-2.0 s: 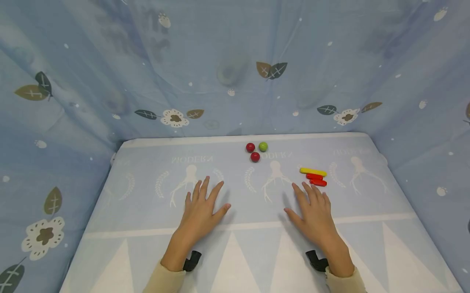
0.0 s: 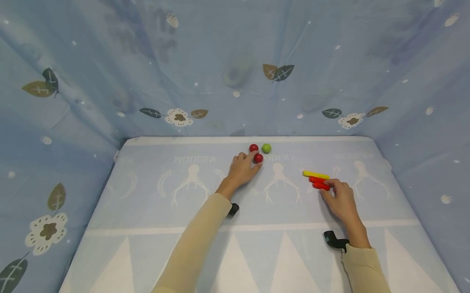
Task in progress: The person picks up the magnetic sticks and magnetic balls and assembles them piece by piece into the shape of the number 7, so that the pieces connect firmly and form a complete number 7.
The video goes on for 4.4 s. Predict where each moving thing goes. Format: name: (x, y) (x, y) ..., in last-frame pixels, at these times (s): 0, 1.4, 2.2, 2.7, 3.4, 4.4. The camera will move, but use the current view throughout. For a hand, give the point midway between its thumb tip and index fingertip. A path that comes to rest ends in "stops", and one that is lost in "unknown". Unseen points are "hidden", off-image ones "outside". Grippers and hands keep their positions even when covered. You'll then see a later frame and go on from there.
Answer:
red magnetic ball: (258, 158) (246, 170) (227, 186) stops
short red magnetic stick: (321, 186) (302, 184) (268, 184) (255, 185) (244, 187) (240, 189)
left hand: (258, 158) (246, 171) (226, 186) stops
right hand: (322, 187) (304, 186) (269, 186) (256, 187) (243, 188) (239, 190)

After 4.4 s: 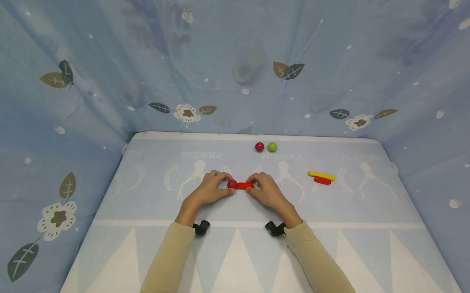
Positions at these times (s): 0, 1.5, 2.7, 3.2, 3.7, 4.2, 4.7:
green magnetic ball: (272, 146) (272, 146) (274, 148) (275, 156) (271, 170) (263, 181) (259, 185)
right hand: (244, 187) (274, 146) (273, 147) (274, 156) (269, 170) (261, 181) (257, 185)

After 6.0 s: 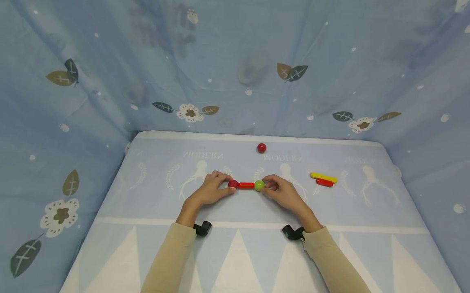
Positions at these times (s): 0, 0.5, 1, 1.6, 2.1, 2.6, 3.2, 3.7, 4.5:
short red magnetic stick: (325, 182) (325, 182) (325, 182) (325, 183) (325, 183) (325, 184) (324, 184) (309, 185) (273, 197)
right hand: (260, 186) (284, 185) (310, 185) (328, 183) (328, 184) (328, 186) (326, 187) (311, 187) (275, 200)

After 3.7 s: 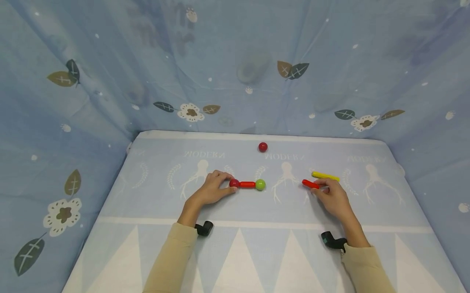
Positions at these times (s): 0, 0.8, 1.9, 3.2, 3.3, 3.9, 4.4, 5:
short red magnetic stick: (311, 184) (274, 197) (245, 214) stops
right hand: (312, 187) (276, 199) (245, 216) (261, 208) (265, 206) (299, 192) (322, 180) (321, 174)

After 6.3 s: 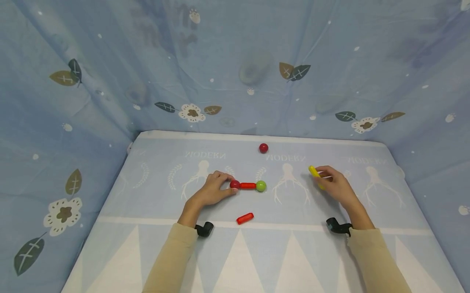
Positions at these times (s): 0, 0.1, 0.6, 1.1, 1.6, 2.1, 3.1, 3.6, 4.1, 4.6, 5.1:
long yellow magnetic stick: (317, 177) (314, 179) (297, 185) (282, 194) (270, 201) (264, 204) (259, 204) stops
left hand: (234, 186) (234, 186) (234, 186) (233, 186) (234, 186) (234, 187) (234, 185) (239, 199) (244, 219) stops
right hand: (313, 174) (311, 174) (296, 180) (280, 190) (269, 196) (263, 199) (259, 198) stops

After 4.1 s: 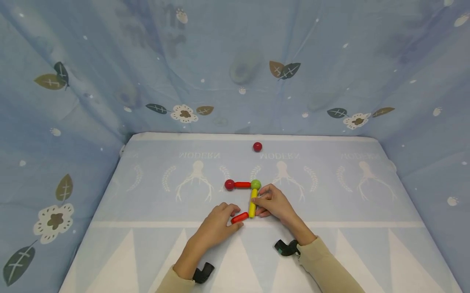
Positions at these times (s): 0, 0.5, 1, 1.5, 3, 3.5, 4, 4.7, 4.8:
short red magnetic stick: (239, 218) (240, 218) (239, 217) (245, 223) (243, 225) (243, 229) stops
left hand: (239, 219) (239, 221) (238, 221) (242, 230) (242, 229) (240, 229) (238, 221) stops

